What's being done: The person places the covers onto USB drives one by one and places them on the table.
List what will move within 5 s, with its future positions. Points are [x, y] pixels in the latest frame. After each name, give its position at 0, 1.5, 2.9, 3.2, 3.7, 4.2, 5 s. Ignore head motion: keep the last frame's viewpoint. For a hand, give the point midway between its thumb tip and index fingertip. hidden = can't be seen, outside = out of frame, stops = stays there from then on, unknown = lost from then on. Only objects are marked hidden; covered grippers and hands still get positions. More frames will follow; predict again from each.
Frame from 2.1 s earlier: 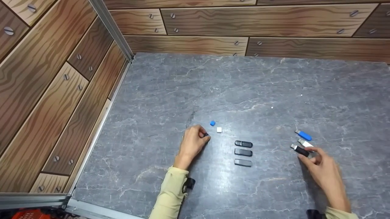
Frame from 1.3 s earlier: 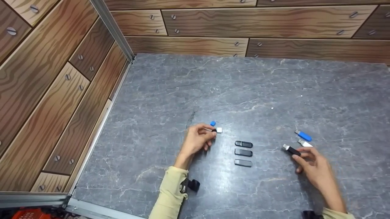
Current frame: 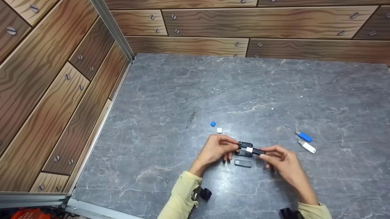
black USB drive: [256, 151] [253, 149] [246, 136] stops
dark translucent USB cap: [239, 146] [245, 148] [240, 135] stops
left hand: [242, 148] [248, 150] [243, 138] [242, 139] [232, 128] [225, 130] [224, 132]
right hand: [264, 155] [259, 152] [255, 139] [256, 138] [275, 140] [297, 145] [312, 150]

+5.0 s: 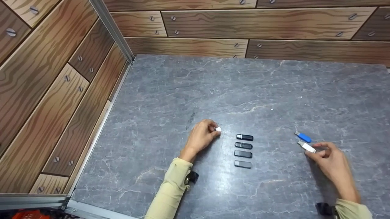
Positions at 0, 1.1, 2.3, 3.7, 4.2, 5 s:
white USB drive: [307, 147] [298, 144] [260, 147] [255, 149] [255, 148] [254, 137]
white USB cap: [218, 129] [220, 135] [243, 143] [247, 146] [247, 146] [246, 135]
left hand: [224, 133] [225, 138] [247, 147] [252, 149] [251, 149] [250, 139]
right hand: [312, 150] [301, 149] [267, 150] [261, 152] [260, 151] [260, 140]

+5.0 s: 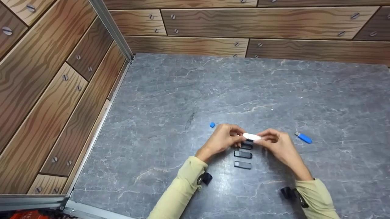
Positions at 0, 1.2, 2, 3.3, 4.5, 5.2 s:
white USB drive: [254, 137] [248, 130] stops
white USB cap: [246, 136] [240, 129] stops
blue USB drive: [304, 138] [304, 138] hidden [304, 138] [280, 139] [263, 143]
blue USB cap: [212, 125] [212, 125] [212, 125] [207, 122] [223, 130] [243, 140]
left hand: [250, 140] [244, 132] [222, 119] [213, 125] [228, 131] [247, 142]
right hand: [260, 141] [255, 133] [277, 131] [309, 140] [285, 144] [270, 145]

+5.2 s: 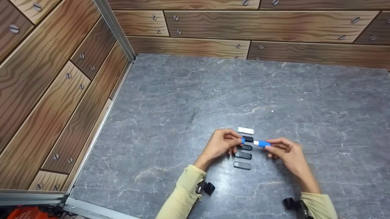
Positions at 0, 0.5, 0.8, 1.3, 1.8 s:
blue USB drive: [263, 144] [257, 147] [256, 148] [255, 149] [255, 145]
blue USB cap: [243, 141] [248, 146] [249, 147] [249, 148] [249, 143]
left hand: [247, 142] [252, 147] [253, 148] [253, 148] [253, 144]
right hand: [270, 147] [264, 149] [262, 150] [261, 151] [261, 147]

